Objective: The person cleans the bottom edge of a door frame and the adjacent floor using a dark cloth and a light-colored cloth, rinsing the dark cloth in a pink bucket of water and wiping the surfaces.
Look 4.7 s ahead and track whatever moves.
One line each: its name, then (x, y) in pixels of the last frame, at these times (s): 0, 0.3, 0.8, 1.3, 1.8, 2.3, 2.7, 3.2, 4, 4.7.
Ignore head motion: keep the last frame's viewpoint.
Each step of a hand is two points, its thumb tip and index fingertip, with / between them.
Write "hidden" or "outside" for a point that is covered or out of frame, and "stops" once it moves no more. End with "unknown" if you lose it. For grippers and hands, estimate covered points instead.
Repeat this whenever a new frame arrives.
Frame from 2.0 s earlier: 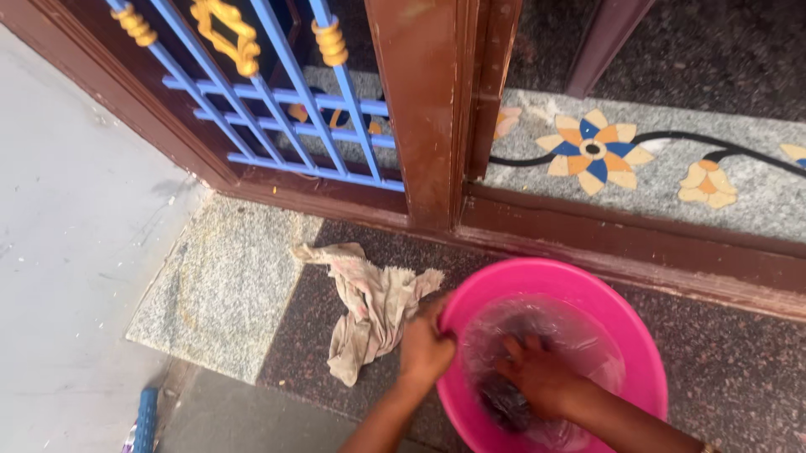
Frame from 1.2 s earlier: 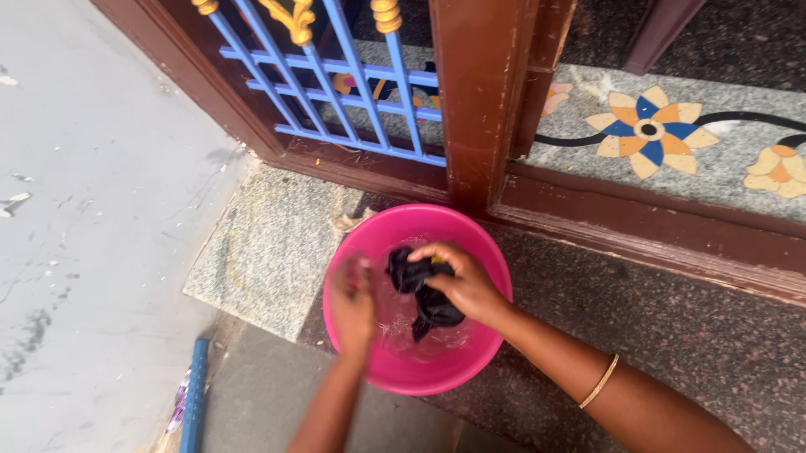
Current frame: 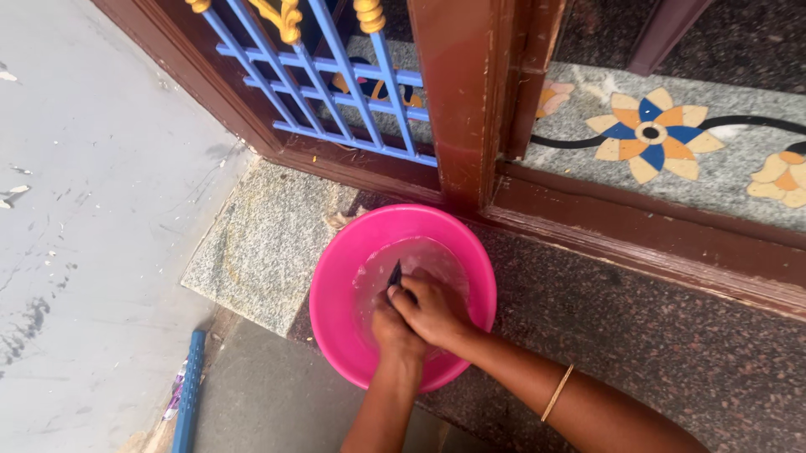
dark cloth with yellow stripe: (398, 284) (408, 300) (637, 207) (583, 201) (600, 215) (525, 221) (505, 215) (509, 215) (555, 226) (640, 246)
left hand: (381, 286)/(400, 274) (367, 268)/(383, 267) (543, 200)/(538, 200) (569, 320)/(533, 256) (573, 324)/(533, 251) (570, 324)/(533, 257) (556, 296)/(530, 257) (541, 281)/(529, 254) (557, 321)/(530, 251) (564, 326)/(530, 248)
right hand: (394, 289)/(400, 293) (419, 273)/(425, 278) (712, 208)/(711, 211) (539, 203)/(560, 181) (573, 230)/(601, 174) (512, 186)/(510, 162) (507, 175)/(507, 165) (510, 172)/(510, 153) (556, 194)/(554, 188) (636, 217)/(645, 203)

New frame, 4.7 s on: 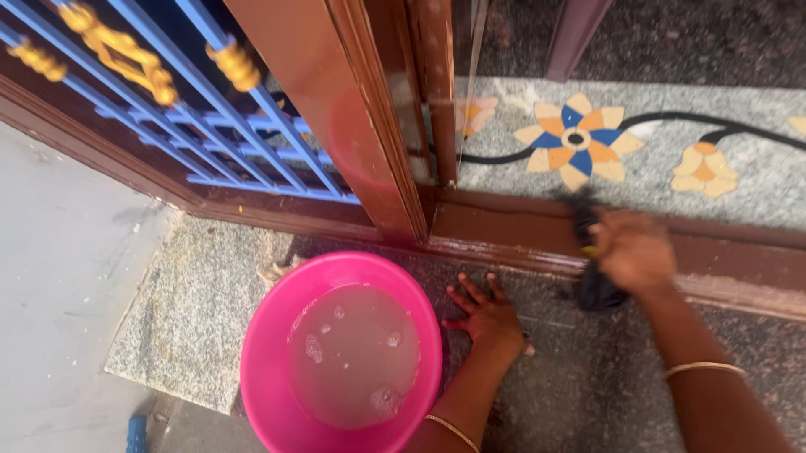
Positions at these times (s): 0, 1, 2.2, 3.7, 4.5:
dark cloth with yellow stripe: (594, 258) (476, 241) (653, 250) outside (700, 252)
left hand: (532, 355)/(486, 274) (536, 352)/(479, 281) (678, 386)/(602, 300) outside/(712, 300) outside/(706, 300)
right hand: (584, 229)/(592, 212) (482, 265)/(451, 251) (647, 281)/(610, 257) outside (679, 231)/(676, 208)

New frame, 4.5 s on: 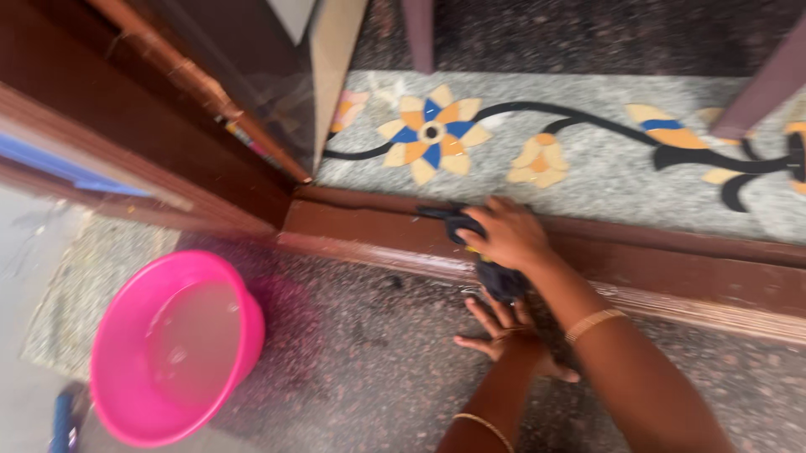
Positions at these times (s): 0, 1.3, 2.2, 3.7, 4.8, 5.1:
dark cloth with yellow stripe: (486, 252) outside outside outside outside outside
left hand: (570, 378)/(511, 292) (721, 412)/(647, 302) (711, 402)/(639, 293) (711, 392)/(631, 285) stops
right hand: (464, 234)/(471, 211) outside outside outside outside outside

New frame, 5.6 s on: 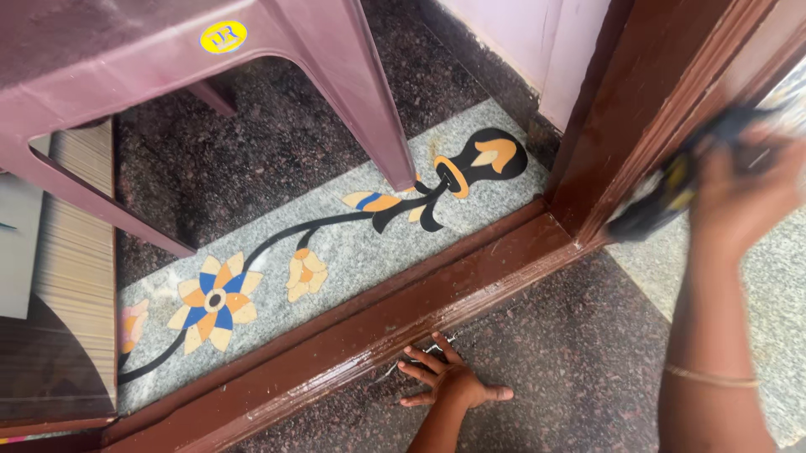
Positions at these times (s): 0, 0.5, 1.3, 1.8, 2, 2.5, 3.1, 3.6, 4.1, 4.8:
dark cloth with yellow stripe: (680, 179) (645, 209) (573, 198) (533, 266) (449, 309) (544, 262) (554, 265) (523, 312) (495, 319) (451, 325)
left hand: (513, 388)/(432, 338) (515, 394)/(435, 339) (512, 398)/(431, 341) (509, 400)/(433, 345) (494, 380)/(432, 329) (514, 399)/(434, 340) (509, 395)/(428, 338) (512, 397)/(431, 339) (426, 428)/(381, 386) outside/(270, 439)
right hand: (715, 155)/(739, 150) (638, 205)/(687, 188) (540, 199)/(527, 184) (472, 254)/(470, 246) (406, 296)/(402, 282) (550, 290)/(548, 276) (566, 287)/(582, 263) (545, 291)/(548, 290) (472, 317)/(486, 303) (420, 347)/(429, 336)

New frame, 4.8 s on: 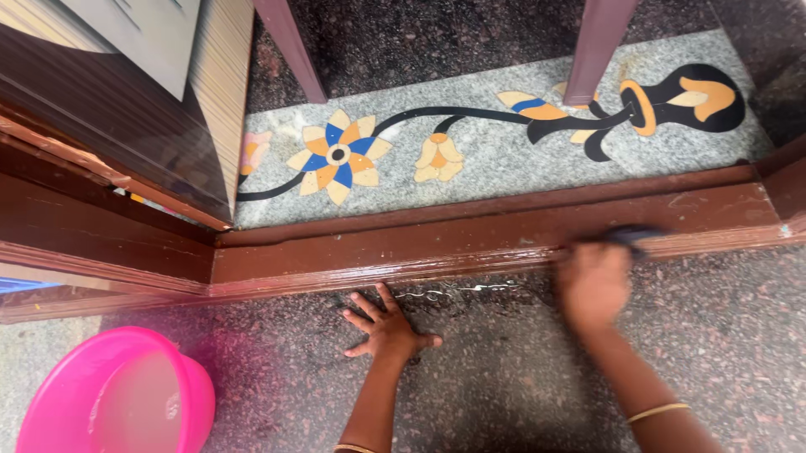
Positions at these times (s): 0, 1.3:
dark cloth with yellow stripe: (611, 247) (251, 311)
left hand: (443, 342)/(378, 283) (235, 408)/(211, 388)
right hand: (562, 257)/(577, 249) (242, 308)/(256, 281)

